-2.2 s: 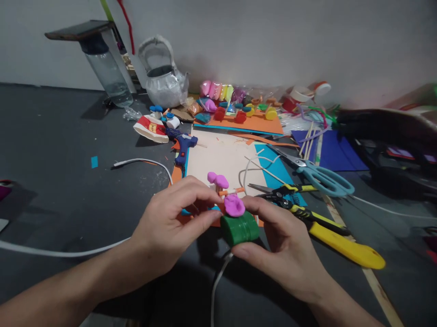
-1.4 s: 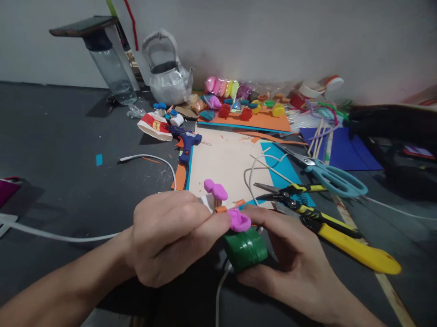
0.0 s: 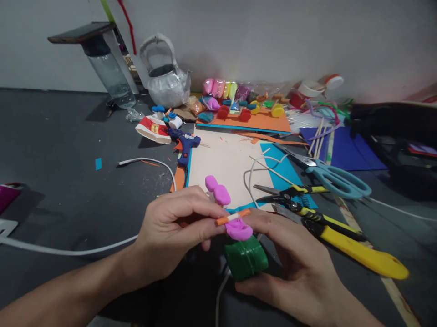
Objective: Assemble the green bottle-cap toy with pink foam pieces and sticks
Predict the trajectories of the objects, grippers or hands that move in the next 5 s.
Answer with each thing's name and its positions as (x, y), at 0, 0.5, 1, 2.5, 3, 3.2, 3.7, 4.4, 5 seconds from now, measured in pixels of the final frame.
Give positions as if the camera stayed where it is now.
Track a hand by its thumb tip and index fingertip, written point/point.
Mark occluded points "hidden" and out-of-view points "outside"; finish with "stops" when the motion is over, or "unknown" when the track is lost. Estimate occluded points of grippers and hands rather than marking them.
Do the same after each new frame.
green bottle-cap toy with pink pieces and orange sticks: (238, 233) (240, 223) (241, 212) (237, 213) (237, 213) (237, 214) (236, 212) (231, 209) (231, 209)
left hand: (229, 220)/(233, 224) (226, 219)/(239, 214) (240, 234)/(261, 209) (239, 225)/(260, 208) (241, 225)/(253, 213) (242, 226)/(252, 215) (241, 226)/(251, 213) (234, 218)/(244, 211) (237, 216)/(245, 211)
right hand: (231, 283)/(230, 227) (229, 259)/(234, 224) (232, 244)/(236, 216) (243, 225)/(242, 225) (243, 222)/(243, 221) (241, 222)/(243, 220) (248, 217)/(241, 221) (243, 217)/(235, 223) (242, 223)/(234, 225)

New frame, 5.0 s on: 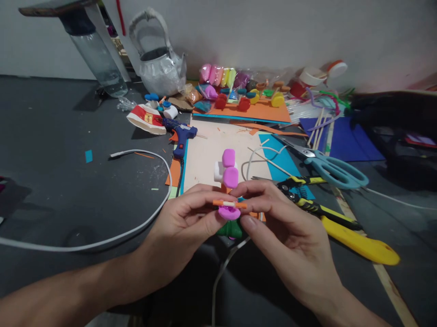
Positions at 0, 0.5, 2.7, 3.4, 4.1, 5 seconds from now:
green bottle-cap toy with pink pieces and orange sticks: (229, 200) (219, 189) (257, 202) (258, 214) (257, 211) (244, 182)
yellow utility knife: (350, 238) (350, 238) (408, 226) (323, 220) (325, 216) hidden
left hand: (236, 207)/(244, 202) (229, 200)/(233, 183) (271, 201)/(252, 174) (263, 213)/(260, 191) (264, 214)/(262, 191) (249, 202)/(243, 161)
right hand: (240, 214)/(232, 216) (273, 191)/(269, 191) (415, 233)/(370, 211) (343, 229)/(308, 211) (340, 223)/(308, 205) unknown

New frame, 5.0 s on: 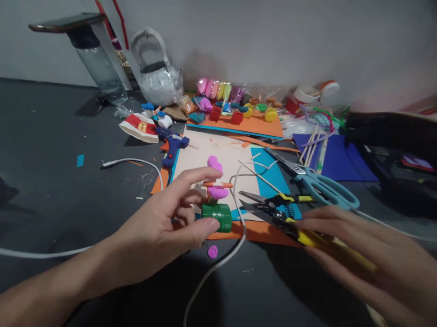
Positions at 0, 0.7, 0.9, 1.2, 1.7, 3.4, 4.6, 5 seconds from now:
green bottle-cap toy with pink pieces and orange sticks: (216, 200) (225, 207) (223, 213) (224, 214) (228, 218) (231, 217) (232, 223) (228, 214)
yellow utility knife: hidden (291, 257) (336, 275) stops
left hand: (218, 221)/(218, 177) (226, 243)/(218, 181) (226, 251)/(220, 185) (225, 258)/(219, 188) unknown

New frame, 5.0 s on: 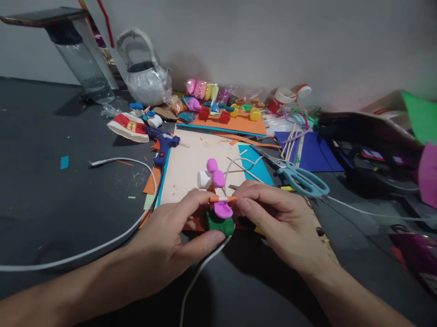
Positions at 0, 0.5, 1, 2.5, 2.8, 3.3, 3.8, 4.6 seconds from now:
left hand: (218, 230)/(221, 202) (215, 224)/(219, 201) (218, 229)/(224, 207) (205, 195)/(208, 196) (205, 201)/(201, 201) (205, 203)/(197, 203) (205, 202)/(205, 200) (225, 248)/(226, 199)
right hand: (231, 199)/(228, 213) (231, 200)/(229, 197) (233, 210)/(228, 214) (230, 191)/(230, 172) (221, 196)/(225, 180) (218, 198)/(226, 184) (218, 197)/(222, 187) (223, 193)/(218, 190)

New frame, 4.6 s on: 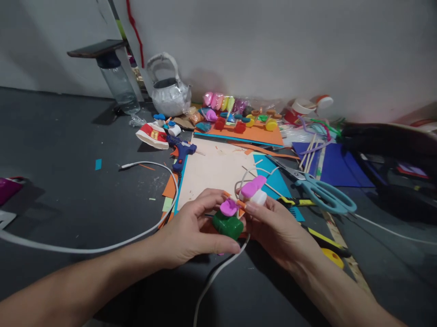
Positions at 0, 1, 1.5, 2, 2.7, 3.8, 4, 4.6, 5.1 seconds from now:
green bottle-cap toy with pink pieces and orange sticks: (236, 211) (236, 222) (232, 218) (230, 212) (229, 207) (231, 208) (232, 210) stops
left hand: (244, 254)/(244, 207) (250, 260)/(255, 224) (249, 254)/(242, 212) (247, 249)/(239, 210) (232, 240)/(238, 212) (233, 239)/(242, 216) (236, 242)/(243, 217) (235, 244)/(239, 218) (237, 244)/(242, 222)
right hand: (242, 201)/(235, 199) (247, 214)/(247, 210) (250, 215)/(247, 214) (248, 217)/(238, 210) (243, 214)/(242, 210) (248, 212)/(240, 204) (247, 213)/(241, 210) (250, 213)/(241, 213) (248, 213)/(243, 215)

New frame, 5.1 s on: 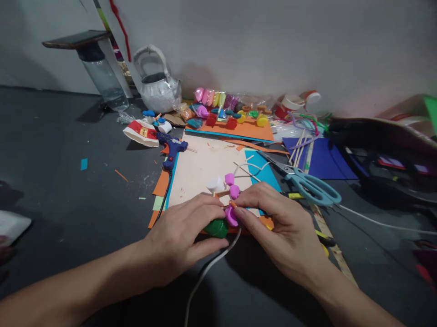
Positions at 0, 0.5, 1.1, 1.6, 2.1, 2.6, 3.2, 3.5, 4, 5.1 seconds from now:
green bottle-cap toy with pink pieces and orange sticks: (222, 207) (221, 207) (221, 206) (221, 205) (221, 209) (221, 214) (221, 215) (220, 215) (221, 217) (225, 217)
left hand: (225, 239)/(230, 217) (225, 240)/(230, 214) (226, 240)/(229, 212) (225, 237)/(229, 210) (229, 242)/(219, 212) (231, 250)/(223, 219) (232, 251)/(221, 221) (233, 253)/(222, 222) (235, 255)/(229, 213) (235, 257)/(231, 213)
right hand: (236, 208)/(231, 211) (236, 207)/(231, 212) (236, 207)/(231, 211) (240, 204)/(232, 203) (234, 218)/(236, 206) (234, 215)/(231, 215) (233, 216)/(229, 214) (235, 217)/(229, 216) (236, 218)/(226, 217) (242, 220)/(236, 215)

